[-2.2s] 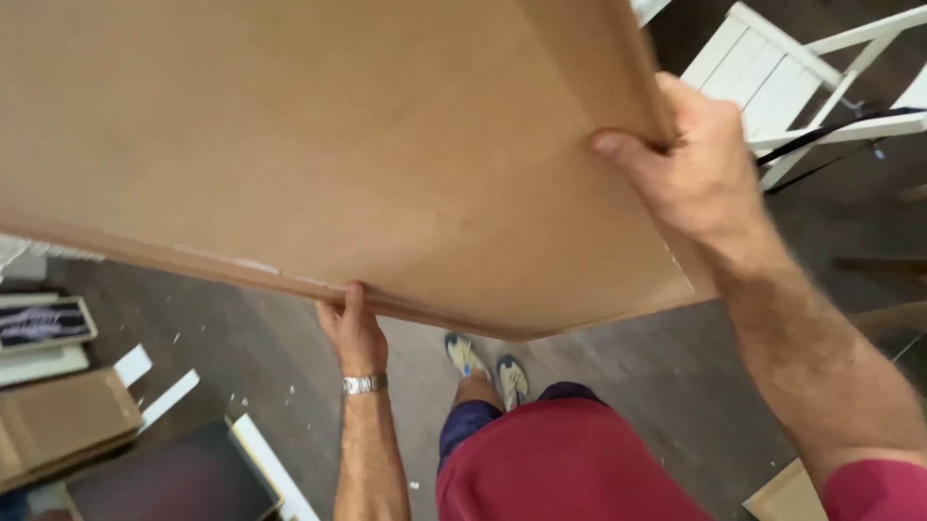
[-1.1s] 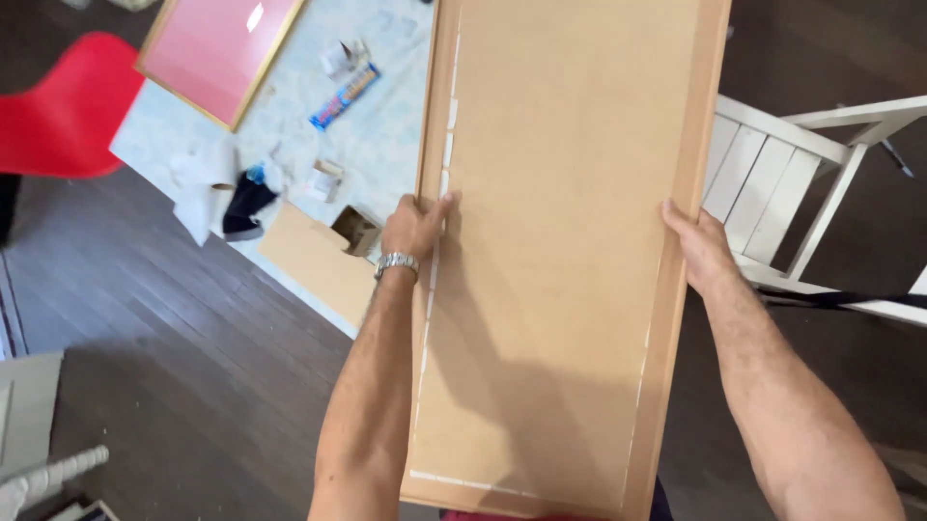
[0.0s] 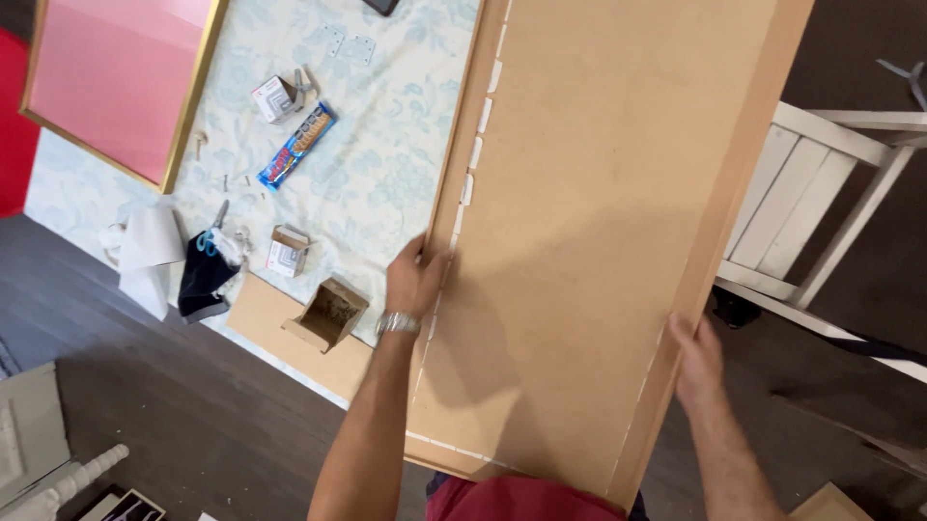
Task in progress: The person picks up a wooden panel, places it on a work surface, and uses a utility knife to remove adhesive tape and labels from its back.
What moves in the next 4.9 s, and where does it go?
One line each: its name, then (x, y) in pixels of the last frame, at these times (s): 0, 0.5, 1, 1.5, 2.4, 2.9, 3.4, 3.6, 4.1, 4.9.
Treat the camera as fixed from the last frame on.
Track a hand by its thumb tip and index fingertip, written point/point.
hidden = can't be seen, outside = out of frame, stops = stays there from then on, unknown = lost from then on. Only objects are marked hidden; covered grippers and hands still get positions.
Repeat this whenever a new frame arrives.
large framed wooden panel: (587, 195) (581, 194) (578, 196) (595, 222) (585, 220) (572, 221) (555, 212) (535, 222) (520, 180) (516, 171)
thin fiberboard strip: (294, 340) (294, 340) (294, 340) (294, 340) (302, 382) (321, 358) (239, 514) (265, 513) outside (508, 258)
left hand: (446, 252)/(432, 234) (404, 339)/(402, 330) (399, 325)/(407, 337) (405, 323)/(409, 314) (380, 372)/(333, 408) (363, 401)/(355, 402) outside outside outside (457, 293)/(461, 278)
right hand: (673, 317)/(677, 304) (638, 417)/(639, 400) (616, 400)/(619, 392) (642, 384)/(629, 374) (661, 383)/(648, 373) (644, 376)/(633, 365) (604, 378)/(595, 368) (547, 388)/(553, 376) (471, 401)/(478, 387) (633, 21)/outside

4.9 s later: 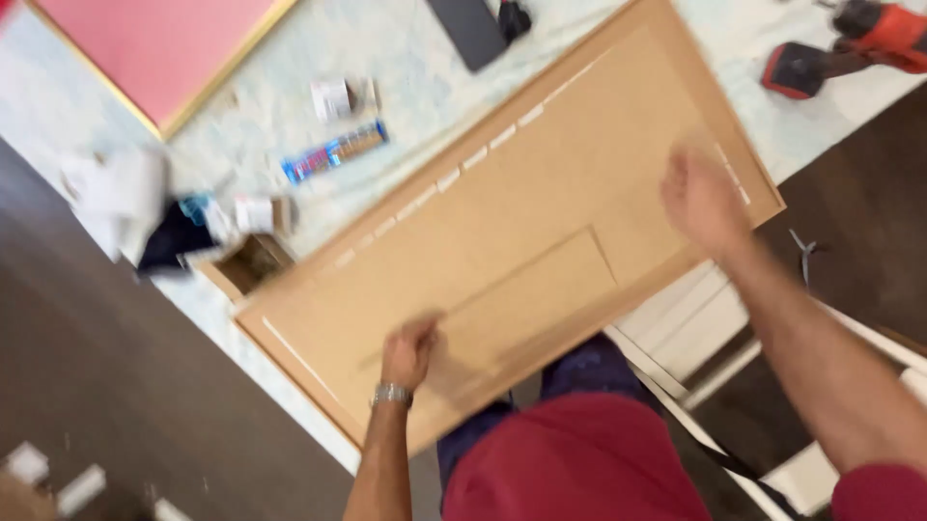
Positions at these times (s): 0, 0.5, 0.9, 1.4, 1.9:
thin fiberboard strip: (492, 316) (516, 305) (507, 297) (492, 316) (492, 316)
left hand: (436, 333)/(442, 317) (446, 352)/(441, 337) (389, 358)/(382, 347) (318, 392)/(303, 392) (472, 458)/(466, 458)

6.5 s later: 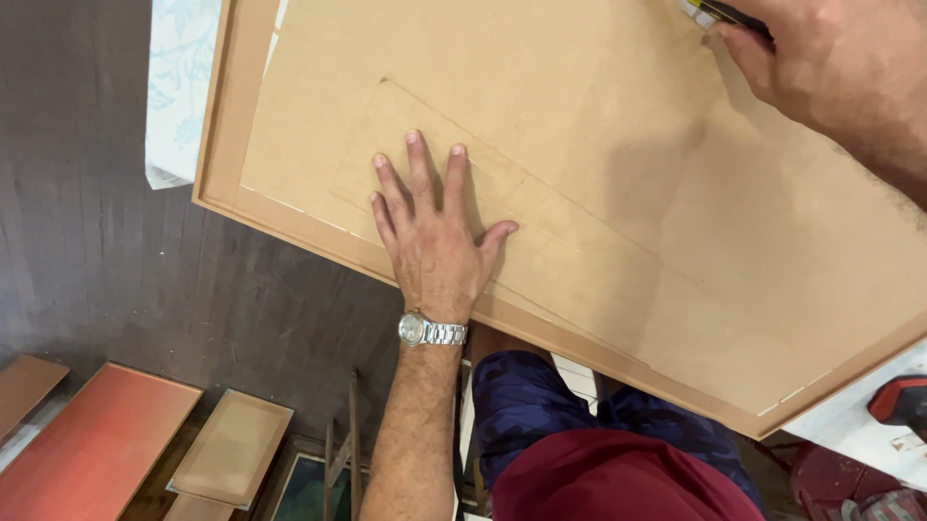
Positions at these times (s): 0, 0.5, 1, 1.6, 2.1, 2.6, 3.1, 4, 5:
yellow and black utility knife: hidden hidden (758, 58) (785, 86) (804, 102) (812, 114) (810, 122) (812, 132) (863, 162)
left hand: (518, 229)/(460, 147) (518, 229)/(460, 147) (513, 227)/(449, 152) (513, 229)/(445, 153) (513, 228)/(446, 154) (516, 233)/(449, 157) (731, 166)/(735, 99) (732, 143)/(738, 94) (738, 139)/(736, 93)

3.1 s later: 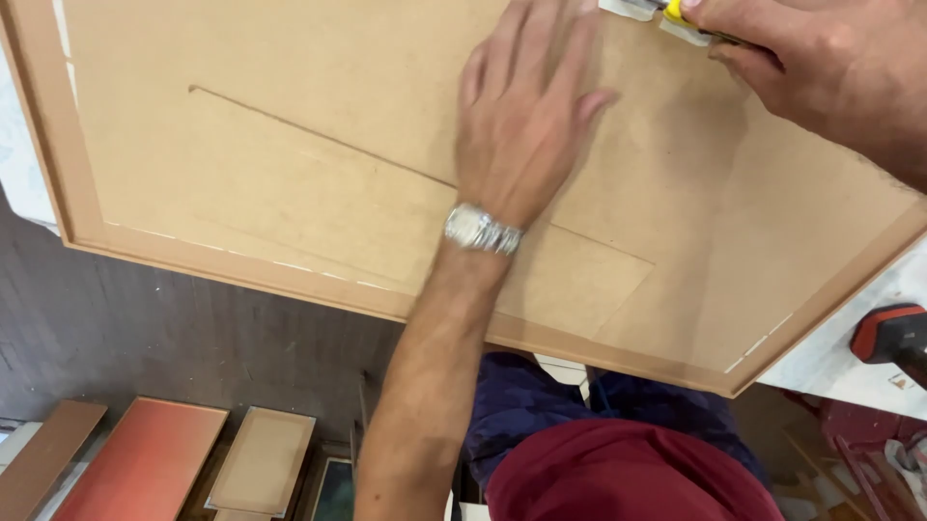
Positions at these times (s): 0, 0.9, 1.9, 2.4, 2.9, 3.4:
yellow and black utility knife: (702, 22) (720, 35) (784, 58) (812, 76) (840, 92) (872, 109)
left hand: (608, 92)/(581, 10) (613, 65)/(593, 5) (615, 59)/(594, 4) (611, 59)/(589, 0) (616, 56)/outside (628, 55)/outside
right hand: (720, 39)/(703, 9) (746, 58)/(734, 24) (812, 78)/(790, 58) (844, 91)/(816, 72) (887, 108)/(848, 91) (907, 123)/(879, 101)

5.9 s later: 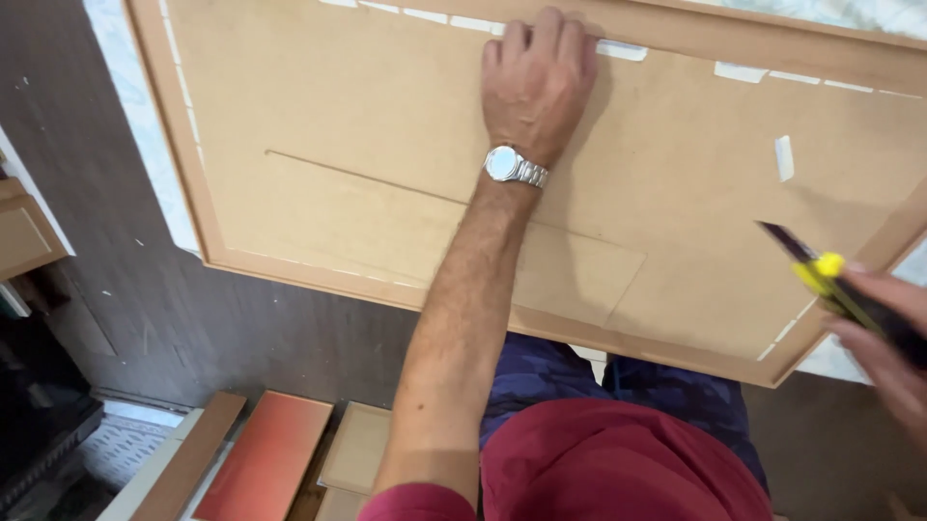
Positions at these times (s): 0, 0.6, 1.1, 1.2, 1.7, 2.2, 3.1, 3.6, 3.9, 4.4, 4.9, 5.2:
yellow and black utility knife: (847, 294) (619, 236) (579, 101) (574, 96) (523, 128) (517, 88) (510, 94) (459, 146) (461, 156) (482, 65) (457, 90) (420, 153)
white tape piece: (621, 51) (543, 103) hidden hidden hidden hidden hidden hidden hidden hidden hidden hidden
left hand: (584, 26)/(569, 45) (518, 124)/(521, 120) (485, 87)/(511, 30) (494, 74)/(521, 23) (465, 95)/(484, 65) (437, 69)/(450, 31) (439, 61)/(434, 18) (385, 70)/(380, 82) (373, 116)/(369, 123) (416, 75)/(414, 20) (405, 71)/(394, 25) (342, 109)/(335, 100)
right hand: (831, 326)/(845, 268) (606, 260)/(627, 213) (572, 123)/(582, 78) (567, 117)/(579, 69) (517, 148)/(532, 104) (514, 112)/(528, 71) (506, 117)/(520, 73) (459, 162)/(462, 121) (463, 180)/(461, 134) (485, 86)/(488, 46) (455, 109)/(460, 68) (423, 177)/(417, 126)

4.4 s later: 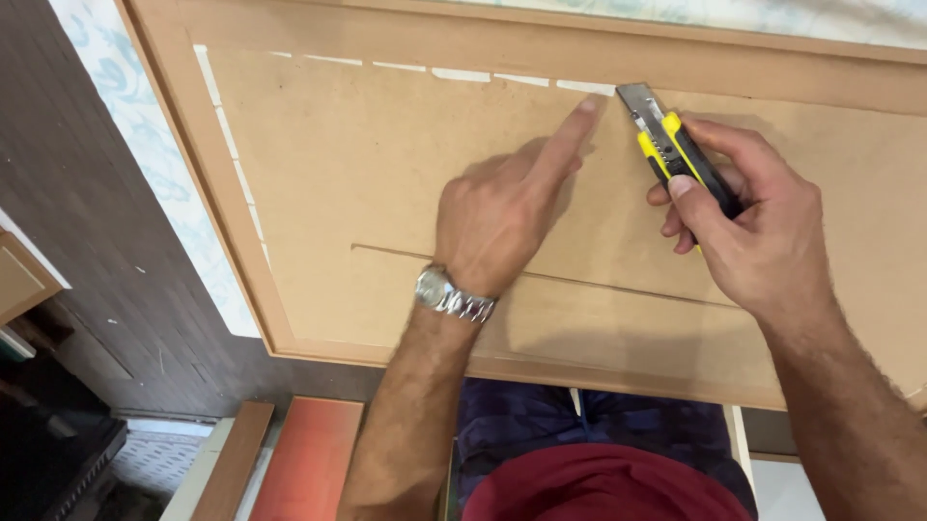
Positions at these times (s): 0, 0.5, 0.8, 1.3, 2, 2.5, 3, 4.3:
yellow and black utility knife: (674, 153) (637, 185) (592, 267) (609, 156) (591, 176) (581, 164) (565, 212) (509, 146)
left hand: (568, 159)/(590, 106) (558, 159)/(570, 118) (506, 235)/(490, 219) (473, 165)/(481, 117) (489, 150)/(486, 97) (516, 140)/(518, 89) (473, 175)/(476, 162) (377, 154)/(348, 172)
right hand: (680, 181)/(682, 128) (635, 210)/(642, 157) (597, 296)/(586, 233) (613, 183)/(614, 130) (592, 203)/(603, 151) (578, 192)/(588, 134) (560, 240)/(565, 176) (515, 172)/(514, 116)

